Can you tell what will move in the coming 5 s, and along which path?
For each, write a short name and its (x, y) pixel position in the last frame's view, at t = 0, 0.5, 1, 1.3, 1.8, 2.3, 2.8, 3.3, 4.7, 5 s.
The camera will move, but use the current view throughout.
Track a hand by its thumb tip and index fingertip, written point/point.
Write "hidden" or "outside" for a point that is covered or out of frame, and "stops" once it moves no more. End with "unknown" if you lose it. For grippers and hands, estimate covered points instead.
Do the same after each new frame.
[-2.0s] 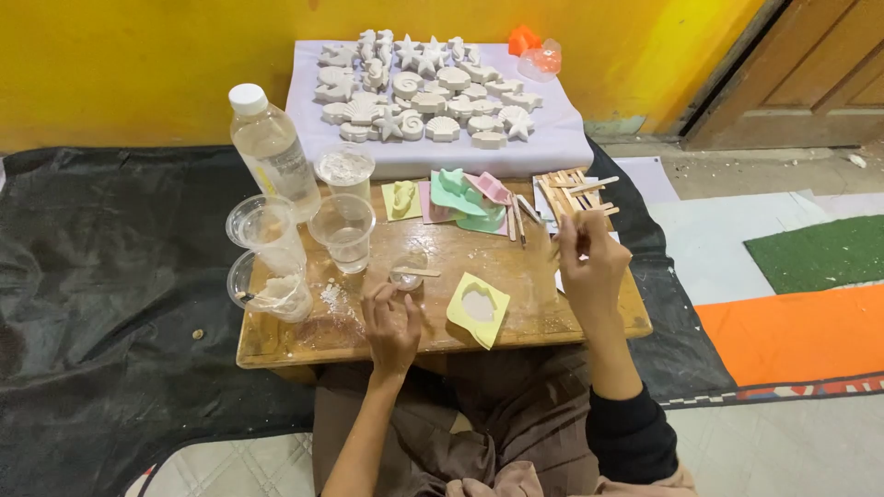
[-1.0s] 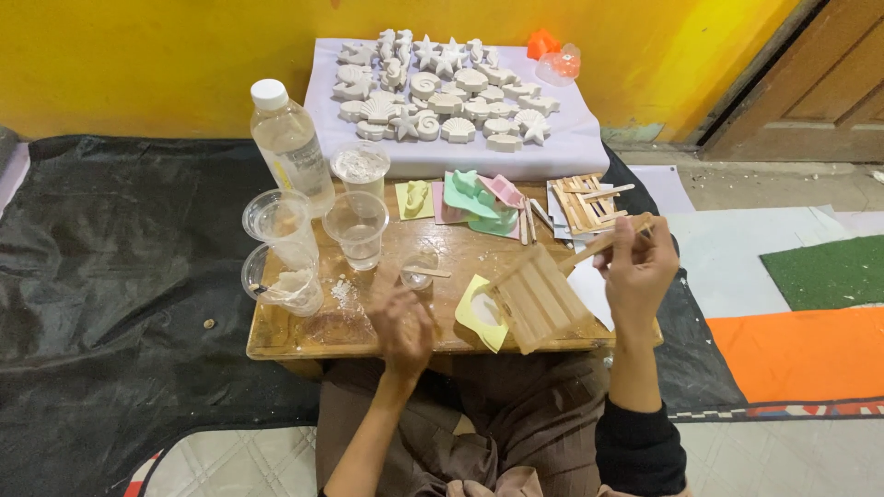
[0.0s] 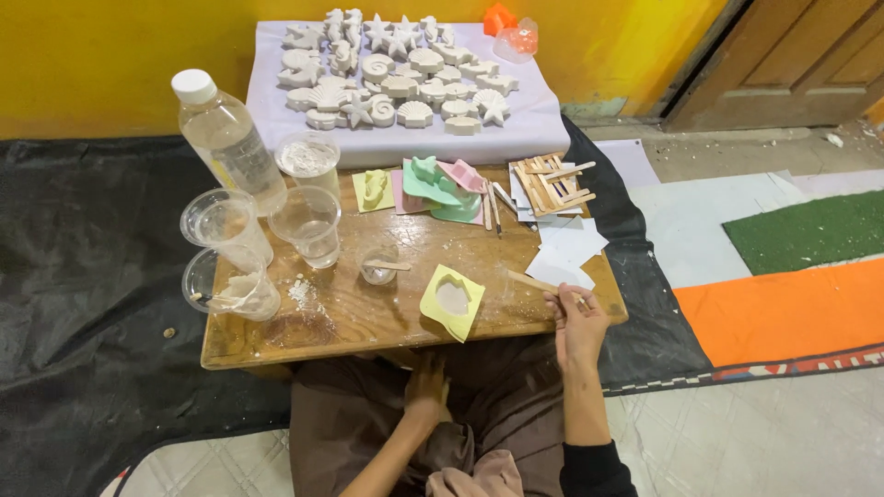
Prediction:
square panel of popsicle sticks: (406, 359) (422, 384) (471, 380) (471, 337) (546, 264) (497, 286) (488, 287) (511, 283) (522, 281) (488, 310)
wooden popsicle stick: (535, 283) (517, 260) (506, 195) (495, 219) stops
yellow silicone mold filled with plaster: (452, 301) (452, 301) (452, 301) (452, 301) (452, 301) (452, 301) (449, 317) (451, 319) (444, 314) (444, 314)
left hand: (447, 378)/(442, 352) (439, 406)/(447, 396) (431, 363)/(431, 370) (419, 331)/(422, 339) (413, 319)/(413, 316) (422, 310)/(418, 302) (435, 313)/(428, 313) (420, 297)/(415, 306) (418, 311)/(414, 312) (420, 307)/(421, 317)
right hand: (561, 286)/(565, 290) (539, 269)/(542, 275) (522, 199)/(520, 207) (519, 275)/(503, 265) (564, 288)/(569, 296) (527, 303)/(538, 321) (524, 306)/(533, 328) (536, 303)/(537, 312) (540, 304)/(545, 318) (519, 323)/(530, 339)

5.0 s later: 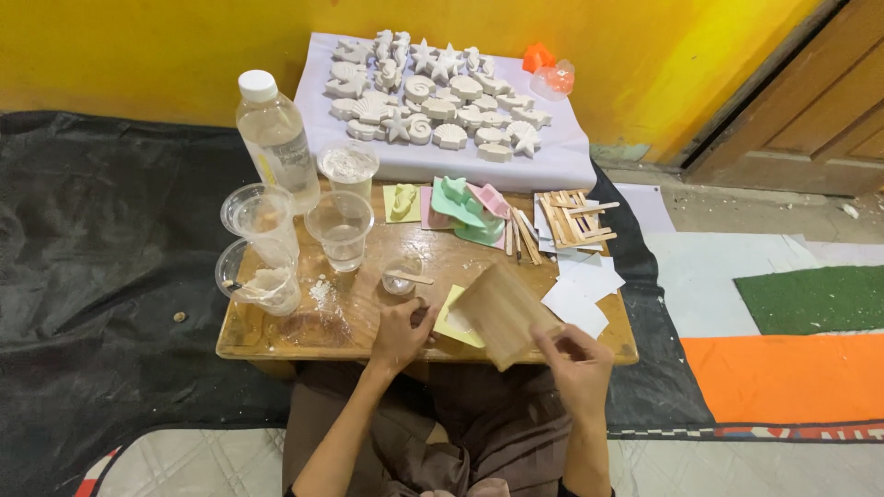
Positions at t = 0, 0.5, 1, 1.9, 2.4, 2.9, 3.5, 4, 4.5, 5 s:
square panel of popsicle sticks: (506, 315) (502, 326) (529, 303) (515, 304) (540, 298) (539, 301) (529, 306) (519, 309) (502, 340) (530, 310)
left hand: (439, 307)/(437, 317) (438, 309)/(437, 314) (435, 312)/(432, 301) (442, 321)/(443, 319) stops
right hand: (535, 330)/(543, 347) (539, 335)/(547, 352) (559, 324)/(564, 342) (544, 329)/(552, 347) (557, 327)/(570, 339) (556, 328)/(566, 334) (553, 326)/(559, 347) (539, 334)/(546, 350) (539, 349)/(549, 359) (564, 333)/(574, 350)

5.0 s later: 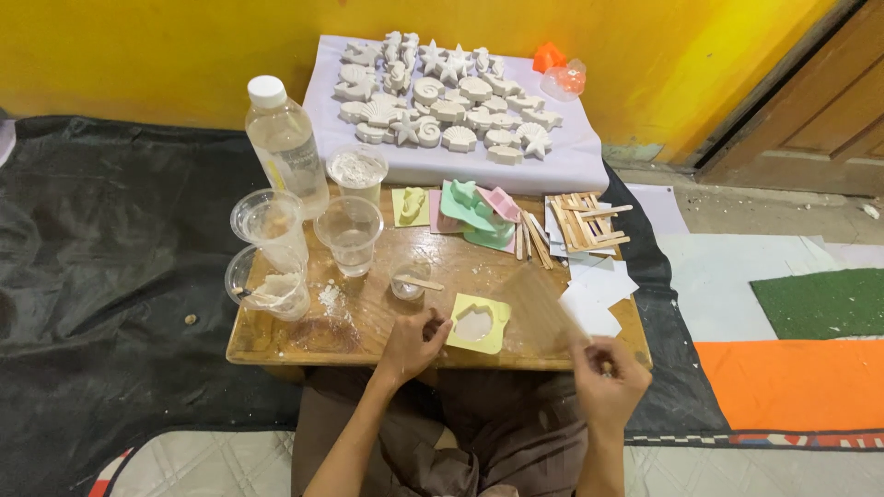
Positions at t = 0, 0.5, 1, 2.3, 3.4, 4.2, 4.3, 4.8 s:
square panel of popsicle sticks: (539, 311) (529, 321) (510, 333) (515, 326) (545, 303) (526, 322) (555, 304) (543, 299)
left hand: (452, 323)/(448, 332) (455, 308)/(448, 308) (446, 318)/(444, 328) (450, 314)/(448, 324) (446, 312)/(443, 319) (437, 317)/(439, 325) (437, 315)/(440, 320) (446, 316)/(443, 314)
right hand: (573, 335)/(583, 351) (558, 340)/(568, 358) (547, 346)/(561, 361) (550, 340)/(559, 355) (564, 330)/(571, 345) (564, 340)/(581, 354) (576, 326)/(584, 342) (564, 323)/(574, 343)

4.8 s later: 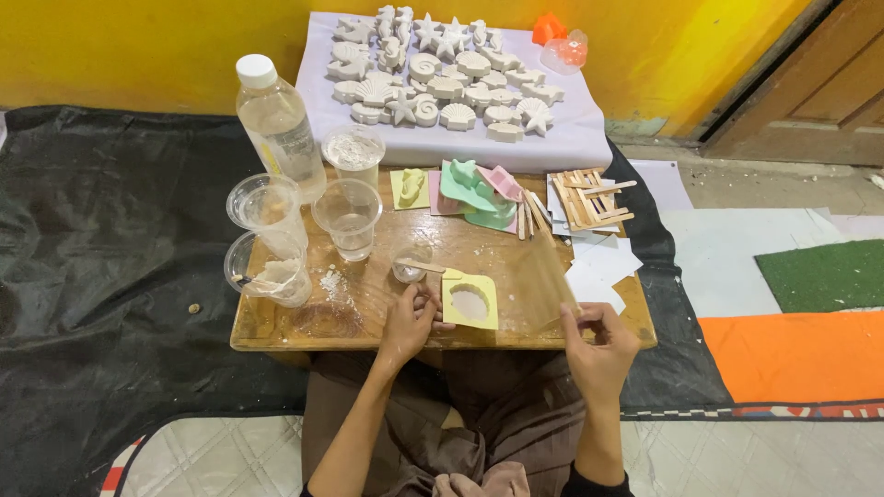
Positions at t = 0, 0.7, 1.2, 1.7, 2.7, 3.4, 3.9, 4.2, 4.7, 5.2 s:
square panel of popsicle sticks: (544, 282) (544, 281) (504, 304) (516, 293) (538, 289) (527, 292) (533, 287) (531, 287) (536, 283) (519, 295)
right hand: (566, 306)/(576, 325) (572, 307)/(584, 322) (542, 317)/(555, 324) (553, 311)/(564, 325) (565, 312)/(573, 326) (560, 312)/(567, 328) (565, 309)/(573, 326) (560, 310)/(569, 329) (562, 310)/(573, 327) (553, 315)/(566, 333)

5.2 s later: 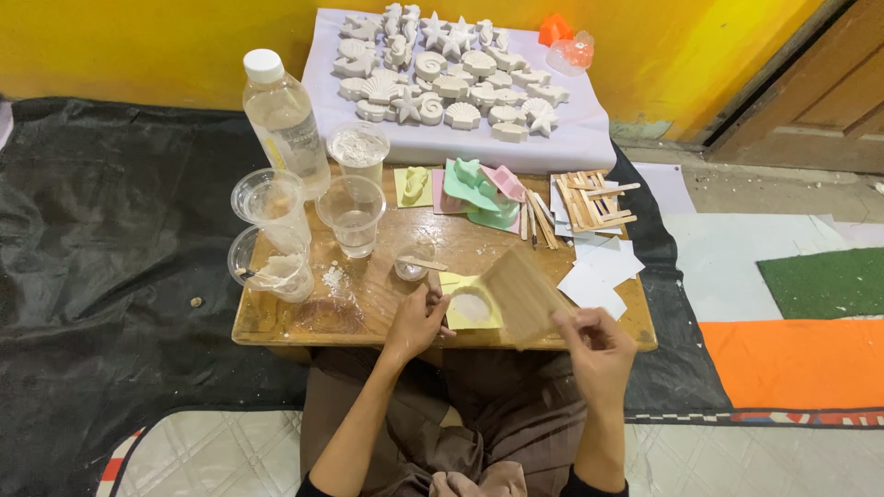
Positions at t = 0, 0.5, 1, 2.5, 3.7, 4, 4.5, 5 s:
square panel of popsicle sticks: (524, 294) (509, 315) (512, 319) (525, 294) (527, 291) (545, 285) (537, 281) (563, 280)
right hand: (558, 316)/(570, 333) (549, 325)/(557, 328) (546, 326)/(564, 331) (560, 311)/(570, 328) (558, 305)/(570, 320) (568, 303)/(578, 317) (564, 308)/(573, 312) (589, 310)/(599, 322)

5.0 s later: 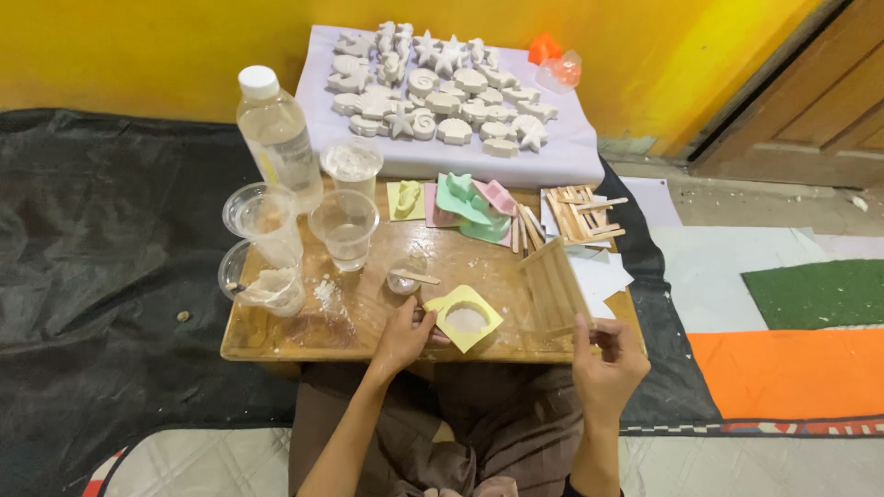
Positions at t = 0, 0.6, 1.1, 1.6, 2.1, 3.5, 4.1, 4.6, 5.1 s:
square panel of popsicle sticks: (554, 289) (498, 328) (492, 332) (494, 333) (497, 325) (493, 324) (521, 302) (521, 300) (529, 294)
yellow silicone mold filled with plaster: (466, 318) (451, 307) (450, 305) (457, 303) (452, 308) (453, 306) (467, 309) stops
left hand: (437, 310)/(431, 320) (434, 308)/(426, 316) (434, 306)/(424, 317) (436, 305)/(428, 319) (435, 306)/(432, 316) (435, 305)/(436, 312) (442, 313)/(434, 296) (443, 313)/(434, 300) (432, 303)/(432, 308)
right hand: (580, 319)/(590, 330) (540, 341)/(547, 343) (538, 341)/(546, 342) (541, 336)/(545, 342) (541, 334)/(546, 339) (539, 337)/(548, 343) (557, 320)/(562, 329) (560, 318)/(565, 331) (561, 314)/(567, 323)

